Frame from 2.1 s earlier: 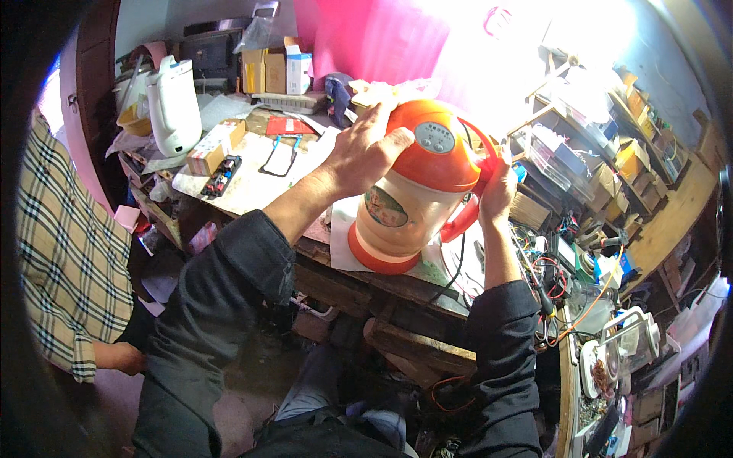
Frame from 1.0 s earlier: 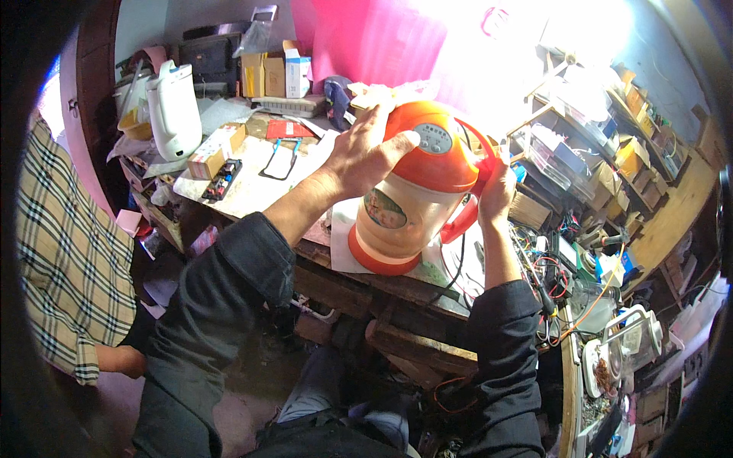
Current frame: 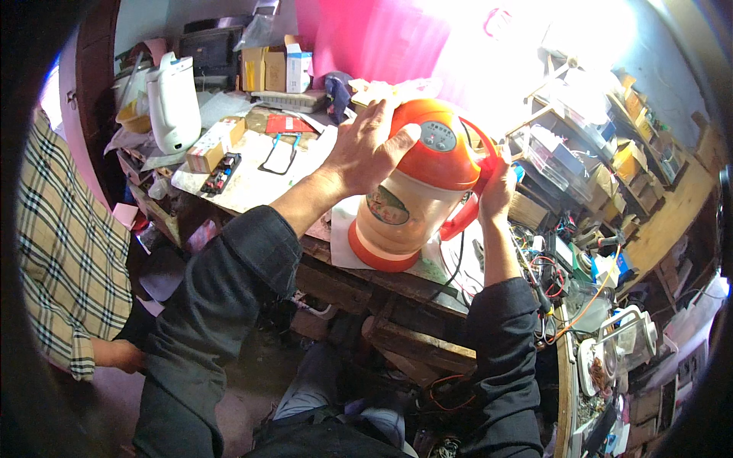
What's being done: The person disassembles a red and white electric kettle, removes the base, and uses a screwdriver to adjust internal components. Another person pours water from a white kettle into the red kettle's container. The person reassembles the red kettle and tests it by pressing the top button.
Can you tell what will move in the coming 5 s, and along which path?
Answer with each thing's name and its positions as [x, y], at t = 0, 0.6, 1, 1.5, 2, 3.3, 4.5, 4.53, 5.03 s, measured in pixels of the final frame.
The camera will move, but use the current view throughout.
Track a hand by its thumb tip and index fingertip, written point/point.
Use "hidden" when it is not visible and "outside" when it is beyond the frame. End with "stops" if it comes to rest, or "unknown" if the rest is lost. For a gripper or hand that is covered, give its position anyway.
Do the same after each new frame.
left hand: [416, 129]/[405, 94] [433, 142]/[398, 95] [437, 147]/[400, 96] [435, 139]/[402, 96] [410, 113]/[408, 94] [414, 114]/[420, 101] [415, 120]/[425, 99] stops
right hand: [507, 151]/[481, 159] [507, 151]/[481, 157] [510, 151]/[479, 160] [504, 150]/[480, 158] [507, 149]/[476, 161] [474, 103]/[470, 108] [459, 99]/[452, 115] [459, 98]/[452, 114] [462, 93]/[456, 116]

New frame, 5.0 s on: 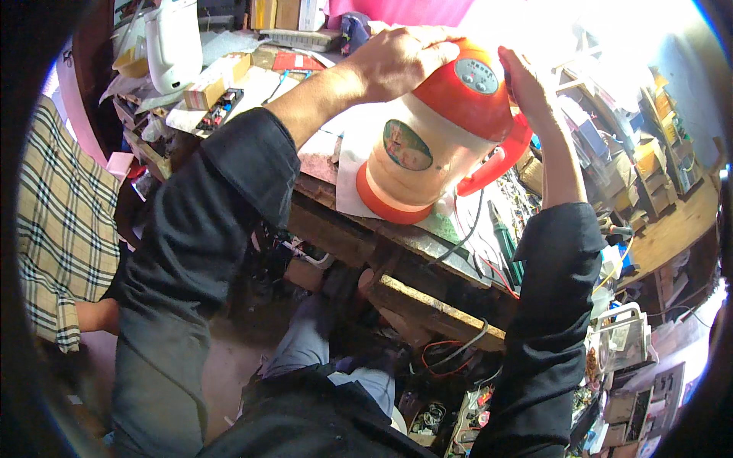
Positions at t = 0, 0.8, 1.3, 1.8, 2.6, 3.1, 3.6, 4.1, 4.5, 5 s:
right hand: [501, 44]/[490, 67] [501, 43]/[489, 57] [502, 43]/[489, 54] [503, 43]/[489, 59] [503, 41]/[490, 55] [506, 47]/[497, 55] [507, 46]/[498, 53] [504, 43]/[492, 55] stops

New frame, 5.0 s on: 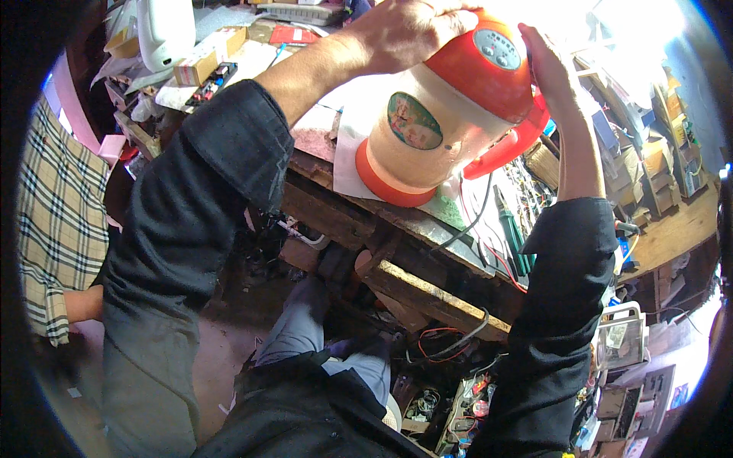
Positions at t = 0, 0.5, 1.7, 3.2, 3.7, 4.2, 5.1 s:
right hand: [516, 25]/[504, 32] [520, 22]/[505, 34] [520, 23]/[504, 37] [517, 24]/[503, 43] [519, 22]/[506, 32] [520, 27]/[511, 36] [519, 24]/[515, 49]

